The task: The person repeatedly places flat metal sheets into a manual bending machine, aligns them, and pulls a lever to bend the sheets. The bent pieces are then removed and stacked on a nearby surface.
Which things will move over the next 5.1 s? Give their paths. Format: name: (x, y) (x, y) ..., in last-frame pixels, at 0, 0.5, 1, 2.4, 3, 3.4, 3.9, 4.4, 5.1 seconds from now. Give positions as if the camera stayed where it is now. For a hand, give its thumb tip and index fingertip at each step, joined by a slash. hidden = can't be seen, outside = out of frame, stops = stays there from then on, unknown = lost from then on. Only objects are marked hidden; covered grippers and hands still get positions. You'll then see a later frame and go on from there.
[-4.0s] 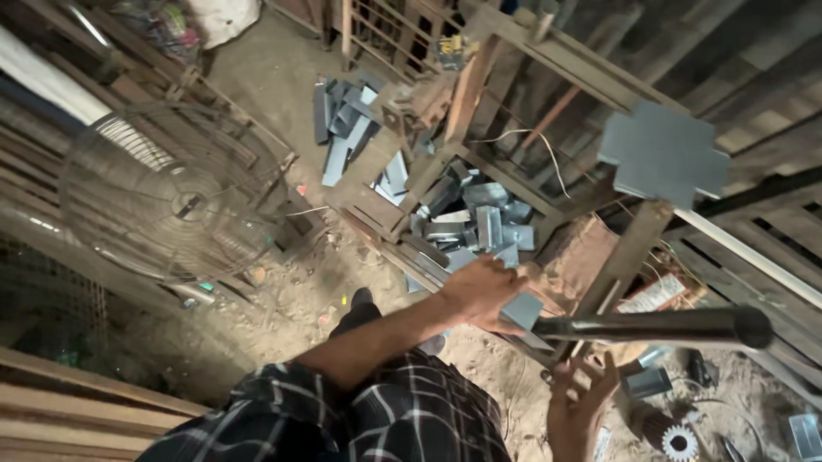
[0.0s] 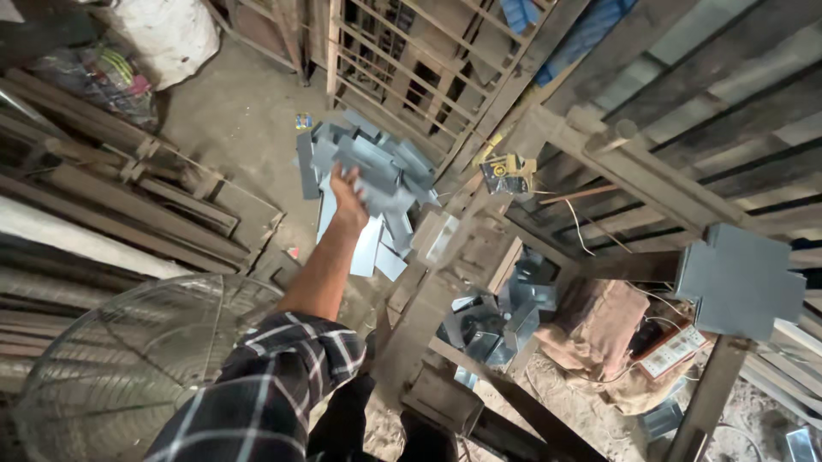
cross-shaped flat metal sheet: (741, 282) (741, 282) (741, 282) (726, 277) (690, 267) (704, 276) (636, 335) (531, 434) (504, 434)
left hand: (337, 158)/(353, 159) (478, 351)/(517, 366) (605, 347)/(608, 344) (646, 278)/(679, 222) (622, 273)/(630, 217) (663, 253)/(657, 242) (562, 342)/(552, 324) (452, 461)/(442, 439) (421, 442)/(420, 422)

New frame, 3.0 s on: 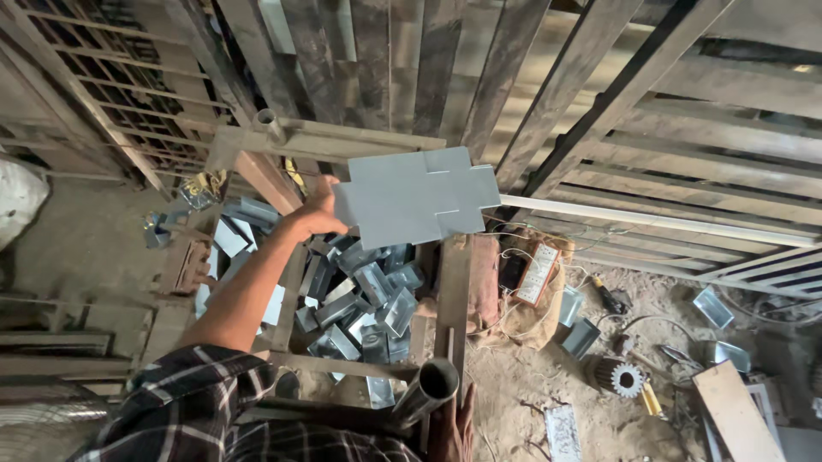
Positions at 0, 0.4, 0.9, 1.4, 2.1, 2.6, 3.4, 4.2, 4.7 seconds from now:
cross-shaped flat metal sheet: (401, 199) (395, 201) (301, 272) (226, 396) (207, 408) (195, 460) outside outside outside
left hand: (349, 228)/(339, 181) (350, 198)/(350, 191) (246, 306)/(243, 295) (158, 453)/(160, 438) (130, 449)/(144, 433) outside outside outside outside
right hand: (434, 414)/(452, 380) (445, 411)/(465, 381) (446, 459)/(446, 451) (457, 433)/(467, 420) (458, 438)/(471, 422) (440, 446)/(452, 420) (440, 389)/(449, 376) (430, 370)/(450, 364) outside

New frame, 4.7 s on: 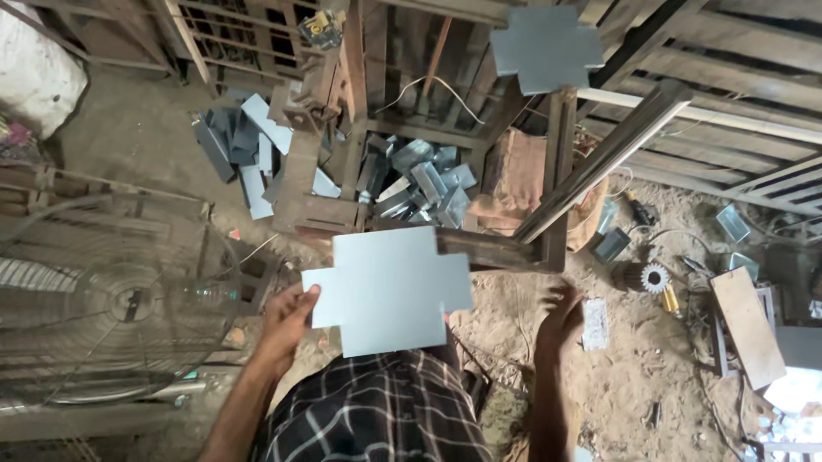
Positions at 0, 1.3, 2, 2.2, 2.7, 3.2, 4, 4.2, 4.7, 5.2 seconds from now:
cross-shaped flat metal sheet: (388, 290) (452, 291) (447, 287) stops
thin dark metal hand tool: hidden hidden hidden hidden hidden hidden hidden (514, 336) (502, 387) (473, 375)
left hand: (318, 291)/(328, 288) (397, 268)/(401, 273) (394, 252)/(399, 258) (392, 240)/(397, 251) (389, 240)/(392, 249) (389, 253)/(393, 256) (398, 257)/(401, 261) stops
right hand: (576, 288)/(560, 279) (513, 295)/(502, 291) (508, 291)/(499, 290) (504, 290)/(496, 288) (580, 232)/(589, 206) (558, 205)/(559, 197) (536, 355)/(540, 353) (535, 332)/(545, 331) (502, 356)/(505, 351) (484, 357)/(487, 338)

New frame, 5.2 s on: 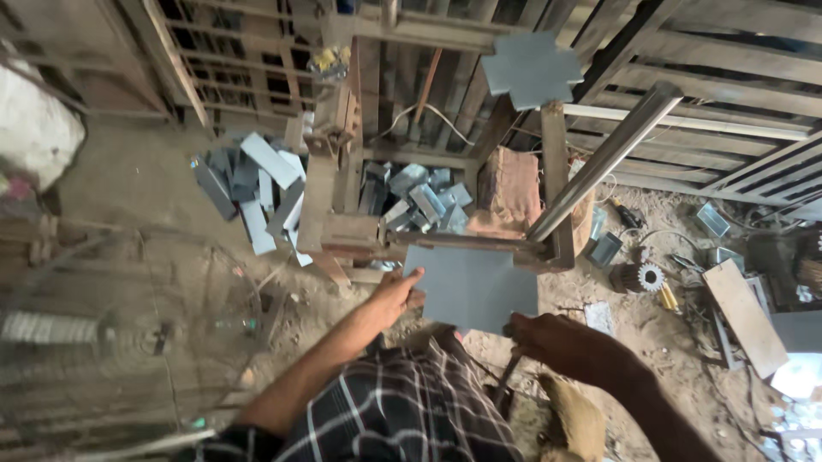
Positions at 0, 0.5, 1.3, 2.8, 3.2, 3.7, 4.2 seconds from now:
thin dark metal hand tool: (510, 367) (532, 354) (572, 332) hidden hidden hidden hidden
left hand: (423, 267)/(426, 271) (422, 269)/(425, 270) (424, 268)/(428, 270) (415, 278)/(419, 287) (416, 272)/(416, 274) (418, 255)/(421, 257) (418, 253)/(423, 252)
right hand: (518, 348)/(518, 331) (529, 341)/(506, 315) (591, 324)/(585, 312) (544, 208)/(562, 192) (559, 212)/(575, 201) (558, 278)/(540, 283) (524, 284)/(519, 286)

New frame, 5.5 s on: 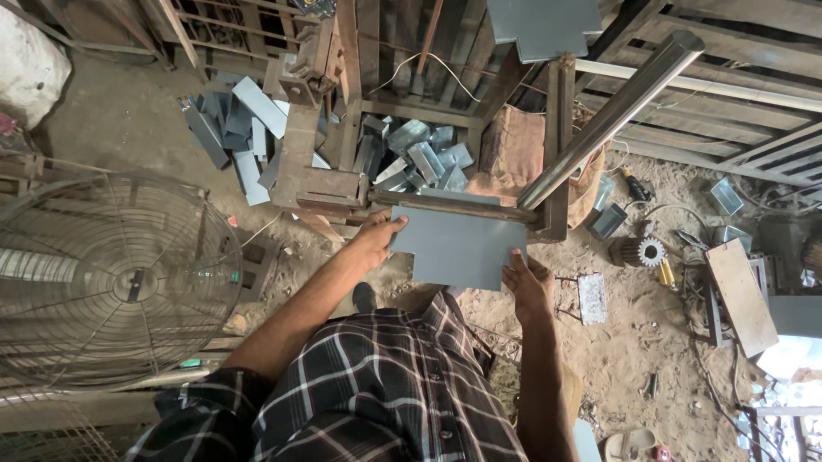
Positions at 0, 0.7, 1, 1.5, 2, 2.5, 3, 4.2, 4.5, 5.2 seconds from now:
steel pipe lever of the bending machine: (610, 121) (610, 121) (610, 121) (610, 121) (610, 121) (622, 154) (619, 248) (588, 248) (555, 273) (515, 295)
left hand: (408, 215)/(413, 213) (408, 215)/(413, 213) (406, 221)/(411, 218) (407, 221)/(412, 217) (407, 227)/(410, 231) (405, 229)/(394, 242) (406, 228)/(410, 235) (468, 210)/(462, 179) (462, 212)/(458, 180) (465, 224)/(466, 200)
right hand: (516, 253)/(510, 253) (515, 253)/(509, 253) (516, 254)/(510, 252) (516, 252)/(510, 251) (558, 238)/(557, 243) (706, 159)/(775, 131) (705, 281)/(687, 246) (586, 269)/(594, 251) (559, 308)/(560, 261) (501, 352)/(527, 320)

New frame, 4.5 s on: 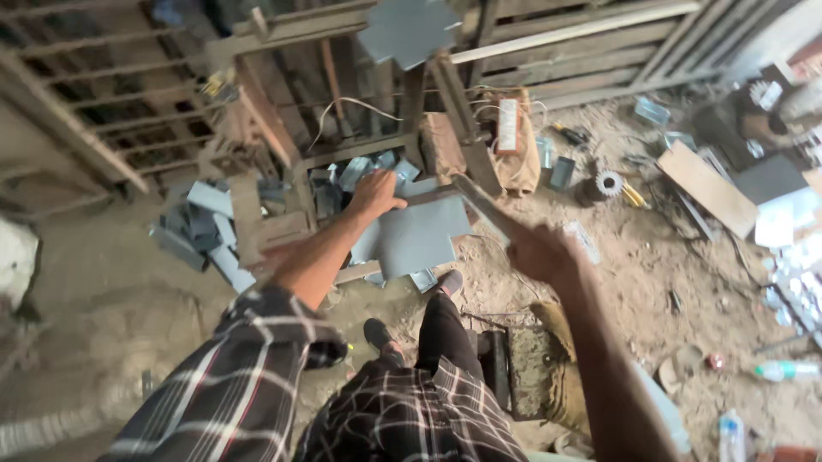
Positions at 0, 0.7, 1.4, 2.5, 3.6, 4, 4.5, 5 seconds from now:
steel pipe lever of the bending machine: (498, 218) (479, 257) (468, 266) (483, 267) stops
left hand: (409, 206)/(393, 181) (411, 212)/(401, 191) (441, 250)/(444, 227) stops
right hand: (511, 243)/(495, 205) (489, 307)/(498, 269) (482, 310)/(499, 295) (486, 309)/(502, 301) stops

